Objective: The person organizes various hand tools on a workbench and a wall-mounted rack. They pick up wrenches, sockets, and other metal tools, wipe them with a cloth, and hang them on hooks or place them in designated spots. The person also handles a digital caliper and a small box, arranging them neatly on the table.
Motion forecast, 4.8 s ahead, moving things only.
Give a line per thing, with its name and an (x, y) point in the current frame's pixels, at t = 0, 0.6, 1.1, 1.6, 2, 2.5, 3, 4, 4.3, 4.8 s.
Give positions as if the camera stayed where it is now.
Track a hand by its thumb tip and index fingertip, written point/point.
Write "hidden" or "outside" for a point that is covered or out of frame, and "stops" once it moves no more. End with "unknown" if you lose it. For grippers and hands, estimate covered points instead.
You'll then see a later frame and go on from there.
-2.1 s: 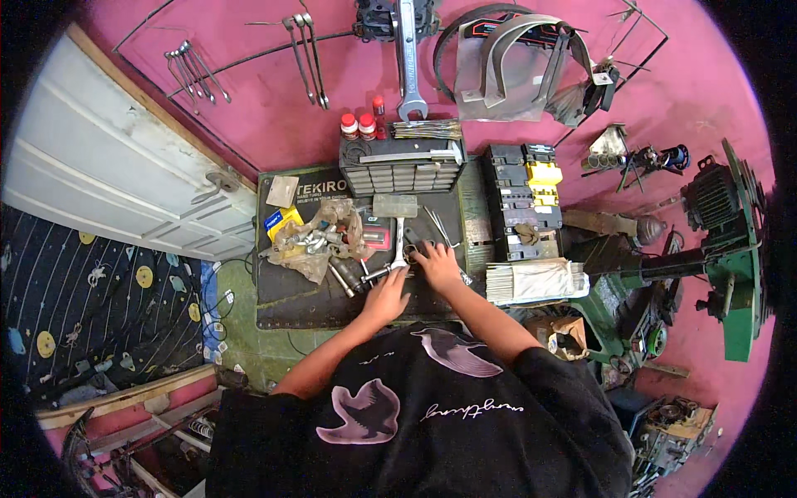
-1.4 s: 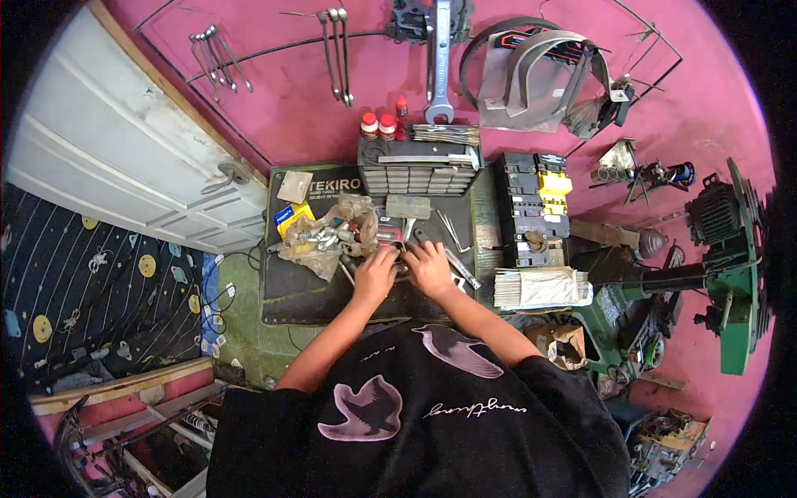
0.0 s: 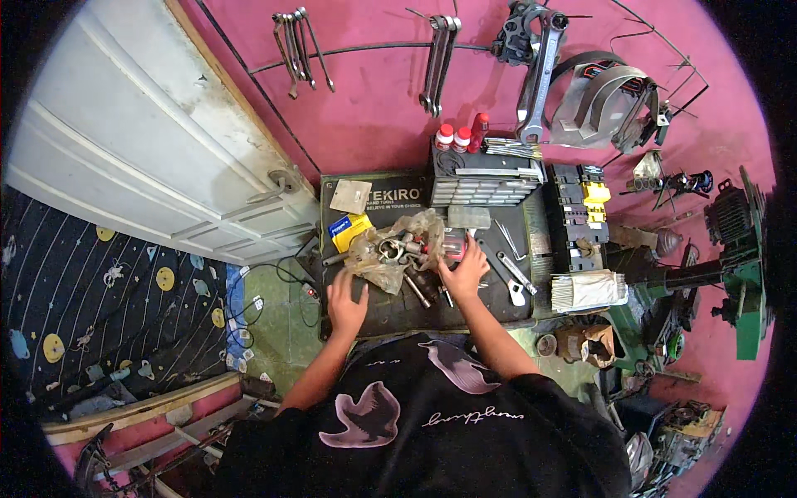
crumpled plastic bag of parts: (394, 249) (385, 241) (394, 241) (399, 219) (394, 230) (394, 248) (398, 246) (396, 233) (390, 236) (393, 243)
left hand: (368, 285)/(352, 269) (357, 263)/(354, 267) (382, 245)/(376, 250) (417, 232)/(416, 232) (425, 247)/(423, 239) (403, 281)/(401, 263) (392, 285)/(401, 264) (394, 227)/(382, 224) (388, 221)/(374, 226) (381, 275)/(376, 265)
right hand: (439, 258)/(465, 232) (383, 260)/(384, 255) (395, 283)/(395, 279) (417, 275)/(423, 269) (410, 232)/(400, 216) (412, 245)/(403, 229) (430, 276)/(415, 247) (414, 238)/(417, 231) (401, 252)/(403, 216) (432, 267)/(419, 249)

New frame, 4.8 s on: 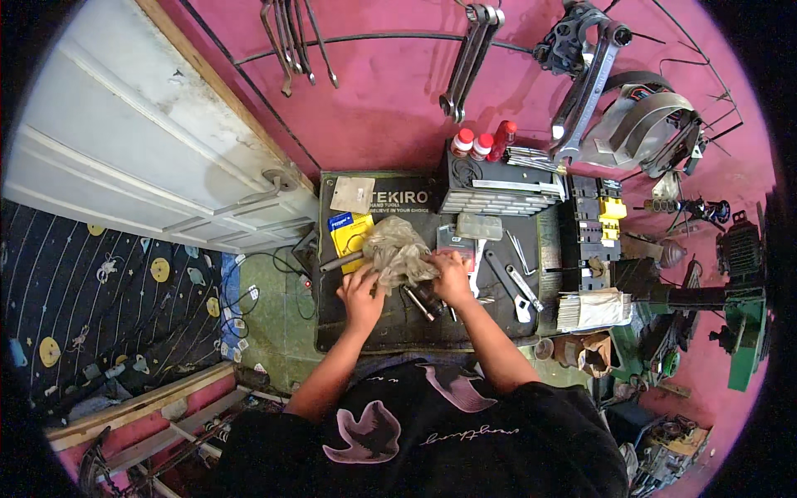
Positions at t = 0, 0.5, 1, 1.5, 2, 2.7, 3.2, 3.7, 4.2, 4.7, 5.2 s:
crumpled plastic bag of parts: (397, 251) (390, 254) (373, 260) (374, 245) (397, 227) (388, 255) (391, 260) (393, 257) (393, 251) (394, 237) (396, 227)
left hand: (382, 285)/(378, 274) (365, 243)/(358, 242) (327, 276)/(327, 276) (352, 260)/(351, 265) (418, 245)/(412, 244) (421, 288)/(420, 280) (380, 294)/(368, 257) (388, 287)/(367, 250) (385, 285)/(391, 264) (390, 238)/(381, 226) (391, 247)/(393, 231)
right hand: (437, 278)/(425, 258) (418, 270)/(418, 250) (416, 260)/(422, 253) (374, 266)/(370, 261) (393, 279)/(388, 264) (397, 236)/(392, 229) (408, 275)/(399, 231) (412, 291)/(410, 236) (406, 289)/(403, 264) (412, 241)/(415, 242) (407, 229)/(412, 232)

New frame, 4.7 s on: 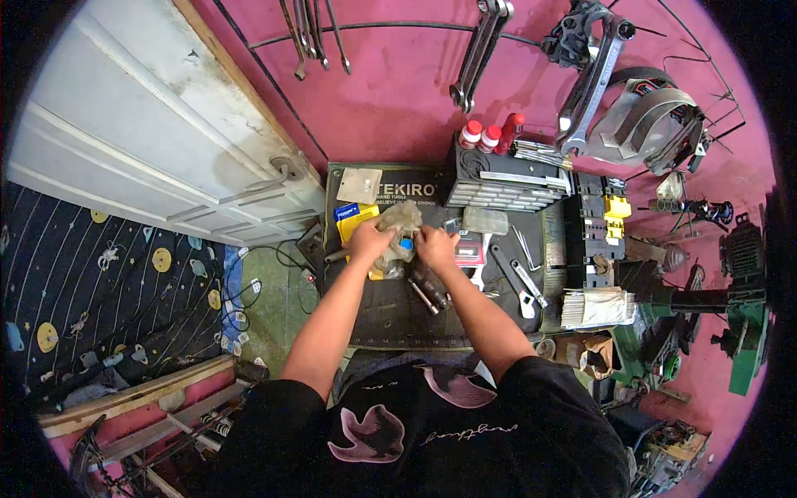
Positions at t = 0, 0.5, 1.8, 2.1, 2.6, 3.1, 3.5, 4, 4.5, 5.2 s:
crumpled plastic bag of parts: (400, 229) (402, 219) (403, 196) (397, 188) (395, 181) (402, 182) stops
flat parts pack with beige back: (359, 186) (359, 186) (359, 186) (359, 186) (359, 186) (346, 182) (340, 225) stops
black-handled flat spanner: (514, 281) (514, 281) (514, 281) (514, 281) (514, 281) (514, 281) (514, 281) (514, 281) (501, 274) (515, 250)
flat silver wrench: (529, 284) (529, 284) (529, 284) (529, 284) (529, 284) (529, 284) (529, 284) (516, 271) (513, 273) (525, 244)
T-handle tap wrench: (456, 295) (456, 295) (456, 295) (456, 295) (456, 295) (456, 295) (456, 295) (456, 295) (458, 297) (440, 259)
dark metal cylinder: (431, 290) (431, 290) (431, 290) (431, 290) (431, 290) (431, 290) (431, 290) (431, 290) (421, 275) (395, 254)
left hand: (396, 230)/(387, 218) (396, 239)/(399, 223) (399, 216)/(396, 192) (401, 200)/(392, 167) (381, 194)/(388, 168) (343, 198)/(338, 188) (346, 251)/(334, 239) (444, 320)/(461, 293) (447, 298)/(460, 291) (418, 270)/(423, 261)
right hand: (417, 234)/(420, 236) (412, 222)/(417, 225) (405, 220)/(409, 188) (412, 197)/(410, 176) (412, 190)/(409, 164) (406, 225)/(407, 190) (469, 323)/(479, 295) (505, 301)/(528, 269) (506, 296)/(517, 280) (509, 261)/(522, 258)

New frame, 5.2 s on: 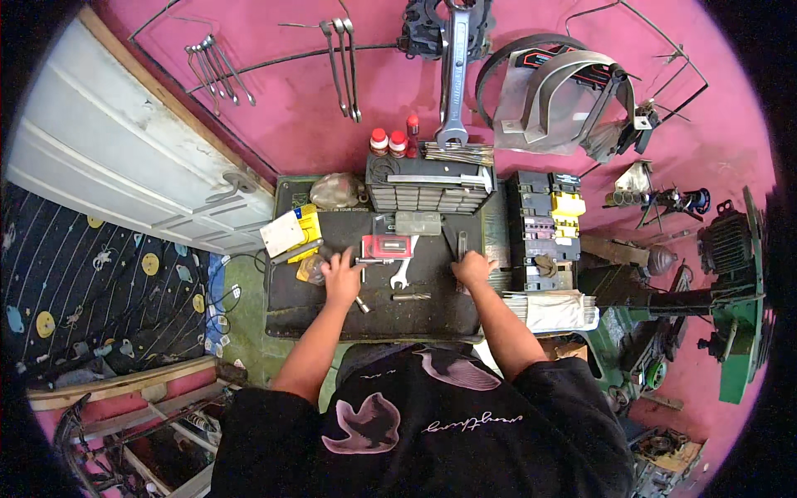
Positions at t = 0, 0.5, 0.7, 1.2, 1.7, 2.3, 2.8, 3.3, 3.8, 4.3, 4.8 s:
black-handled flat spanner: (453, 253) (458, 255) (458, 255) (458, 255) (458, 255) (459, 282) (521, 251) (657, 211) (666, 212) (664, 205) (659, 192)
flat silver wrench: (462, 247) (459, 261) (459, 261) (459, 261) (464, 262) (456, 267) (450, 271) stops
slim silver socket: (361, 303) (352, 290) (339, 278) (319, 264) stops
short metal punch: (411, 296) (407, 297) (410, 296) (421, 280) (433, 263) stops
left hand: (356, 272)/(362, 263) (365, 315)/(367, 301) (351, 300)/(352, 289) (322, 283)/(311, 268) (367, 305)/(366, 288) (457, 282)/(465, 274) (492, 249)/(497, 239) (632, 205)/(636, 201) (638, 200)/(643, 194) (638, 198)/(636, 187) (645, 197)/(647, 184)
right hand: (452, 264)/(467, 262) (422, 305)/(423, 284) (430, 297)/(429, 287) (423, 265)/(433, 253) (464, 282)/(478, 267) (462, 289)/(467, 279) (539, 268)/(547, 260) (680, 224)/(685, 218) (693, 219)/(699, 217) (689, 213)/(694, 213) (678, 188)/(683, 191)

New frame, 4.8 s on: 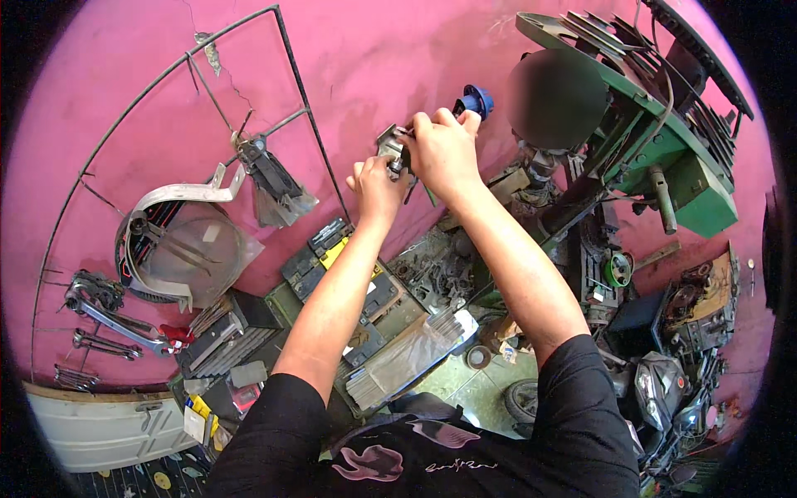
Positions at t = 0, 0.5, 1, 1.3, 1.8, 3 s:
left hand: (403, 174)/(393, 160) (404, 174)/(394, 167) (393, 248)/(388, 234) (319, 398)/(315, 393) (287, 467)/(273, 461) (270, 464)/(258, 454)
right hand: (406, 138)/(419, 132) (411, 162)/(416, 158) (422, 203)/(416, 172) (386, 388)/(374, 381) (360, 421)/(360, 415) (368, 421)/(364, 406)

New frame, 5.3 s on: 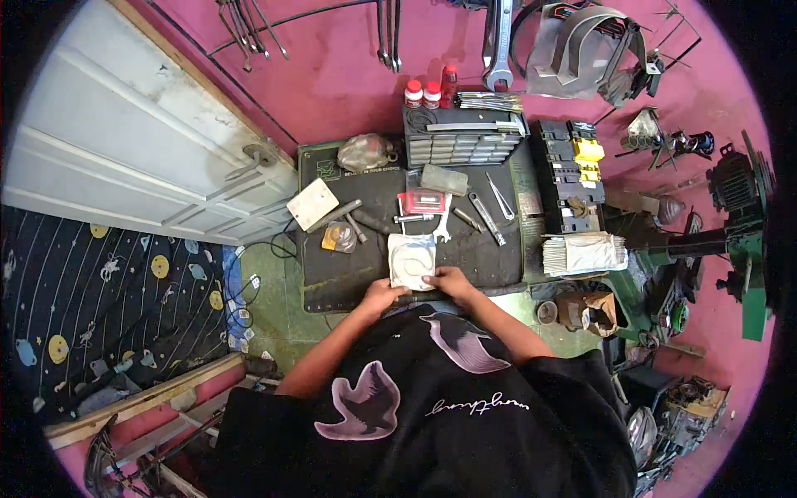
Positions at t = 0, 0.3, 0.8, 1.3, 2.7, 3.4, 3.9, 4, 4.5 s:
yellow and blue packet with white back: (412, 261) (424, 273) (479, 265) (497, 258) (503, 255) stops
flat parts pack with beige back: (313, 203) (313, 203) (313, 203) (313, 203) (311, 204) (375, 246) (436, 259) (446, 257) (468, 269)
left hand: (407, 287)/(406, 288) (411, 286)/(407, 290) (461, 278)/(451, 278) (478, 269)/(466, 270) (305, 240)/(291, 217) (368, 266)/(364, 267) (421, 260)/(415, 264) (427, 254)/(422, 251) (461, 255)/(463, 245)
right hand: (421, 281)/(428, 284) (436, 289)/(445, 287) (491, 281)/(493, 259) (506, 278)/(506, 255) (342, 217)/(333, 197) (388, 229)/(386, 222) (457, 259)/(457, 249) (463, 267)/(463, 247) (475, 275)/(479, 260)

